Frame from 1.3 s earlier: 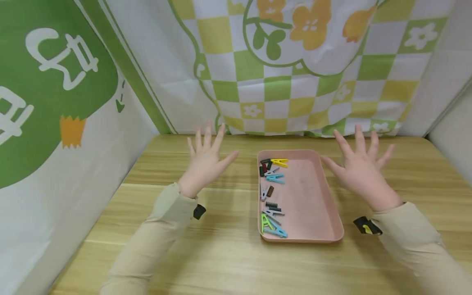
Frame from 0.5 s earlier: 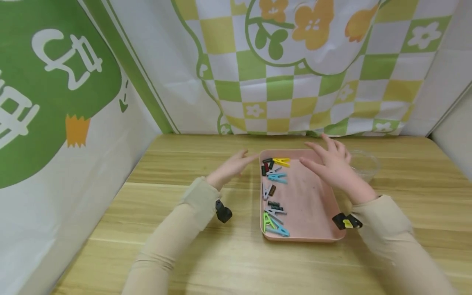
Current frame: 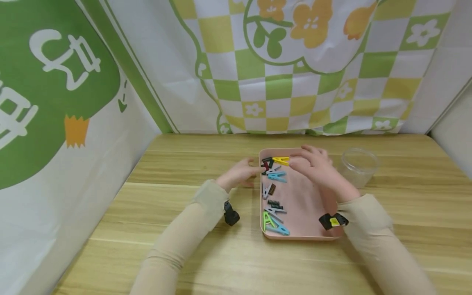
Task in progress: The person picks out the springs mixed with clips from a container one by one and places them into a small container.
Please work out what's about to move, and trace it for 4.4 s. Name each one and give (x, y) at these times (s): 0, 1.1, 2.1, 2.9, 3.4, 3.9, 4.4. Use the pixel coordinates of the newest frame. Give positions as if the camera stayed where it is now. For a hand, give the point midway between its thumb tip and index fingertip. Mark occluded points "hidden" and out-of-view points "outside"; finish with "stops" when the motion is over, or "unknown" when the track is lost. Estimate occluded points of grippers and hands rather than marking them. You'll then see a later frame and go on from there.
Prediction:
right hand: (282, 158) (267, 178) (267, 189) stops

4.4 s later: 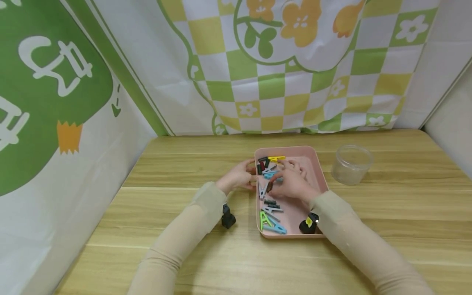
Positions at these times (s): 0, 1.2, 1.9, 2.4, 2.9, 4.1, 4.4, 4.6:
brown spring: (269, 188) (268, 181) (269, 169) (285, 155) (295, 154) (341, 142) (346, 145) (348, 146)
right hand: (262, 188) (262, 182) (263, 170) (279, 157) (289, 156) (336, 144) (341, 147) (343, 147)

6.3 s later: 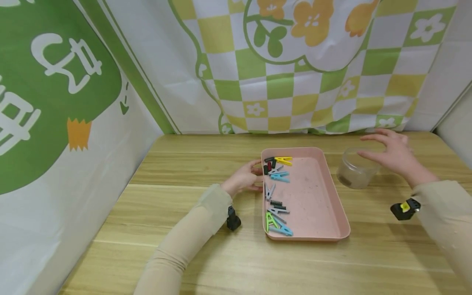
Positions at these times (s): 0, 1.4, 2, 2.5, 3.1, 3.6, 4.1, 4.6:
right hand: (350, 145) (315, 146) (291, 163) (277, 173) (270, 185) (269, 192) (270, 196) (272, 196)

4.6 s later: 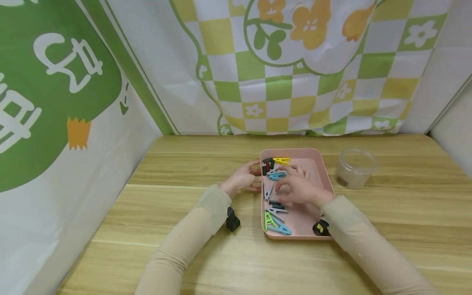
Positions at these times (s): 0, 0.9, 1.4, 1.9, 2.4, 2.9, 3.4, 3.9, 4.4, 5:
black spring: (274, 202) (276, 199) (275, 199) (276, 198) (277, 196) (277, 195) (277, 193) (278, 191) (280, 187) (282, 182)
right hand: (271, 196) (273, 198) (273, 198) (272, 196) (273, 194) (273, 193) (273, 191) (273, 190) (276, 186) (280, 181)

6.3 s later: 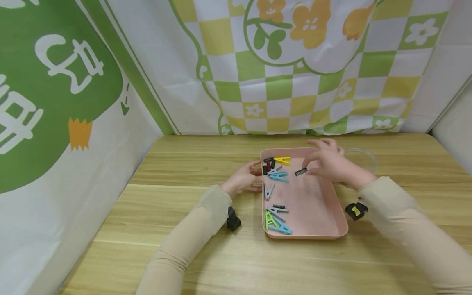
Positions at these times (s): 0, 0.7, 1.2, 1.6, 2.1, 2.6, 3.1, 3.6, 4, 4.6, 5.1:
black spring: (301, 172) (316, 162) (329, 156) (340, 154) (354, 151) (360, 152) (359, 154) (361, 177) stops
right hand: (298, 171) (311, 162) (322, 158) (333, 155) (348, 152) (354, 152) (354, 154) (351, 150) (349, 149) (343, 150) (332, 154)

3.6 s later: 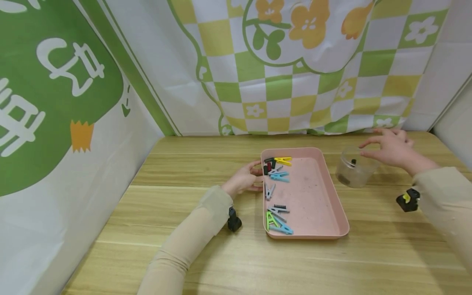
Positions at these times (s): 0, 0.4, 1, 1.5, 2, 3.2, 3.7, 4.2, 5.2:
right hand: (351, 149) (350, 149) (343, 150) (333, 153) (321, 155) (286, 168) (273, 180) (272, 186) (273, 196)

